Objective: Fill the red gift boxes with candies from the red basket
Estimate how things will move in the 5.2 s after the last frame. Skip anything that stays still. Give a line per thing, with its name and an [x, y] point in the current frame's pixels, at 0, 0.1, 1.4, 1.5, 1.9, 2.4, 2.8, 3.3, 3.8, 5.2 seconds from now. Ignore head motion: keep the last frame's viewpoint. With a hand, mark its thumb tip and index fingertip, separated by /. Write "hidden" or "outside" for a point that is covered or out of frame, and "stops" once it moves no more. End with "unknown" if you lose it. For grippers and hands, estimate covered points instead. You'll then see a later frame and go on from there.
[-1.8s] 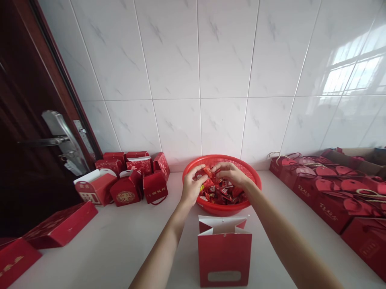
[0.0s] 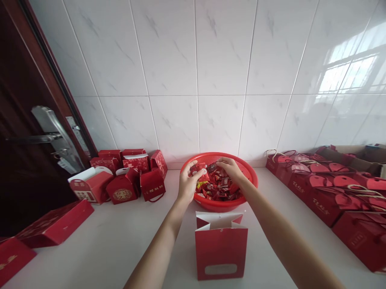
right hand: [215, 163]/[217, 165] [217, 159]/[219, 161] [218, 184]/[216, 184] [214, 184]/[216, 183] [223, 188]/[214, 185] [221, 189]/[218, 188] [218, 189]/[219, 188] [214, 161]/[214, 165] [217, 170]/[217, 175] unknown

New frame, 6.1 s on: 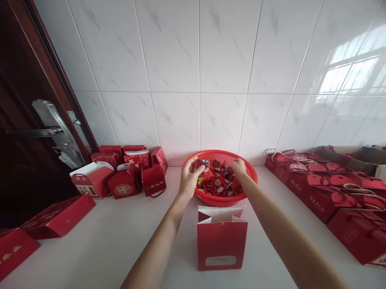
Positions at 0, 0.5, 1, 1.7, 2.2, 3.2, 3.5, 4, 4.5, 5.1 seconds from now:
handful of red wrapped candies: [202, 168] [203, 169] [203, 169] [203, 168] [202, 168] [206, 183] [212, 188] [196, 194] [186, 193] [190, 190]
white snack packet with red print: hidden hidden hidden hidden [221, 159] [230, 170] [233, 174] [243, 182] [263, 157] [239, 178]
left hand: [205, 165]/[198, 157] [206, 166]/[198, 157] [206, 166]/[198, 157] [206, 166]/[198, 157] [205, 166]/[197, 157] [213, 173]/[221, 180] [230, 176]/[232, 176] [219, 191]/[220, 183] [205, 187]/[202, 179] [213, 184]/[210, 176]
right hand: [229, 162]/[229, 162] [226, 171]/[227, 169] [227, 167]/[229, 172] [226, 176]/[228, 170] [226, 154]/[226, 154] [247, 153]/[245, 153] [248, 158]/[246, 152] [244, 182]/[243, 172] [266, 162]/[272, 157] [246, 170]/[253, 167]

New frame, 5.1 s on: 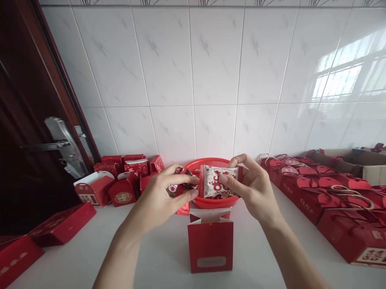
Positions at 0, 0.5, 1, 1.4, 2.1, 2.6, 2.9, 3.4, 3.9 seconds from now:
red gift box with oval window: [210, 242] [210, 242] [210, 242] [210, 242] [212, 235] [214, 227] stops
handful of red wrapped candies: [180, 193] [179, 199] [179, 198] [181, 220] [185, 216] [189, 200] [211, 194] hidden hidden
white snack packet with red print: [218, 181] [217, 182] [219, 188] [217, 203] [216, 205] [218, 202] [227, 200] [238, 197] [236, 196]
left hand: [199, 188]/[199, 181] [191, 192]/[195, 199] [194, 192]/[198, 188] [195, 219]/[204, 218] [202, 216]/[203, 214] [206, 188]/[209, 185] [217, 181]/[225, 177] [224, 189]/[236, 182] [210, 186]/[222, 172]
right hand: [222, 174]/[231, 172] [219, 177]/[221, 172] [222, 186]/[220, 179] [220, 200]/[209, 202] [225, 203]/[211, 209] [226, 198]/[219, 202] [231, 195]/[224, 197] [243, 191]/[240, 195] [244, 189]/[241, 191]

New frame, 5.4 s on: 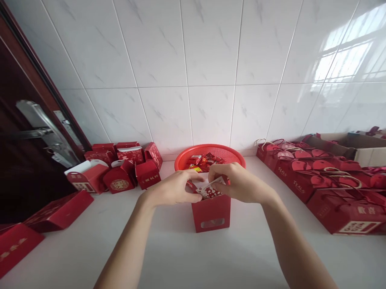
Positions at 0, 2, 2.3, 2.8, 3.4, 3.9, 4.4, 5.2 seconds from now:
red gift box with oval window: [211, 208] [209, 218] [209, 215] [212, 214] [212, 218] [223, 236] [217, 233] [221, 233]
white snack packet with red print: [212, 190] [212, 227] [210, 230] [213, 230] [212, 236] hidden hidden hidden
small red wrapped candy: hidden hidden hidden hidden hidden [224, 202] [229, 236] hidden
left hand: [201, 197]/[211, 185] [202, 202]/[215, 184] [205, 198]/[215, 183] [204, 199]/[214, 184] [200, 211]/[214, 192] [207, 255]/[239, 221] [209, 254]/[229, 234] [210, 254]/[232, 235]
right hand: [219, 184]/[212, 185] [202, 195]/[203, 193] [222, 184]/[218, 191] [227, 203]/[219, 205] [224, 207]/[218, 211] [225, 202]/[220, 205] [246, 231]/[235, 233] [243, 225]/[236, 228]

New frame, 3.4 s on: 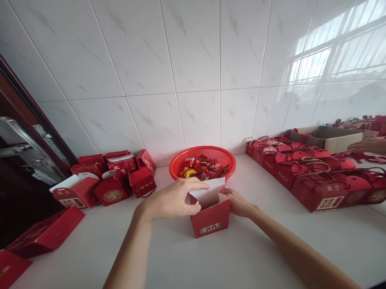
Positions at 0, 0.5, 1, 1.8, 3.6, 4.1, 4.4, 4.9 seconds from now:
red gift box with oval window: [209, 211] [220, 224] [215, 221] [218, 222] [217, 223] [219, 215] [221, 212] [215, 219]
dark wrapped candy with red ends: hidden hidden hidden [211, 227] hidden [236, 232] [233, 230] [240, 239]
small red wrapped candy: hidden [220, 199] [225, 222] hidden hidden hidden hidden hidden
left hand: [198, 207]/[210, 189] [207, 243]/[233, 210] [209, 242]/[225, 222] [211, 241]/[228, 224] [226, 260]/[239, 238] [213, 238]/[239, 219] [212, 219]/[229, 209] [220, 246]/[243, 234]
right hand: [220, 203]/[215, 208] [221, 198]/[217, 202] [239, 216]/[229, 219] [236, 211]/[230, 214] unknown

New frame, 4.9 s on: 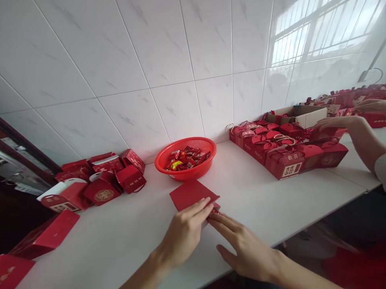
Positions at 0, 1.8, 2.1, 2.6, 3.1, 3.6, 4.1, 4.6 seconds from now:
red gift box with oval window: [193, 198] [192, 198] [193, 198] [190, 196] stops
dark wrapped candy with red ends: [214, 210] [202, 240] [202, 240] [201, 240] [210, 224] [191, 202] [184, 203] [181, 214]
left hand: [196, 217]/[217, 206] [195, 221]/[215, 206] [194, 223]/[215, 208] [196, 216]/[215, 202] [188, 197]/[200, 188] [190, 196]/[200, 190] [186, 195]/[196, 189] [187, 198]/[197, 191]

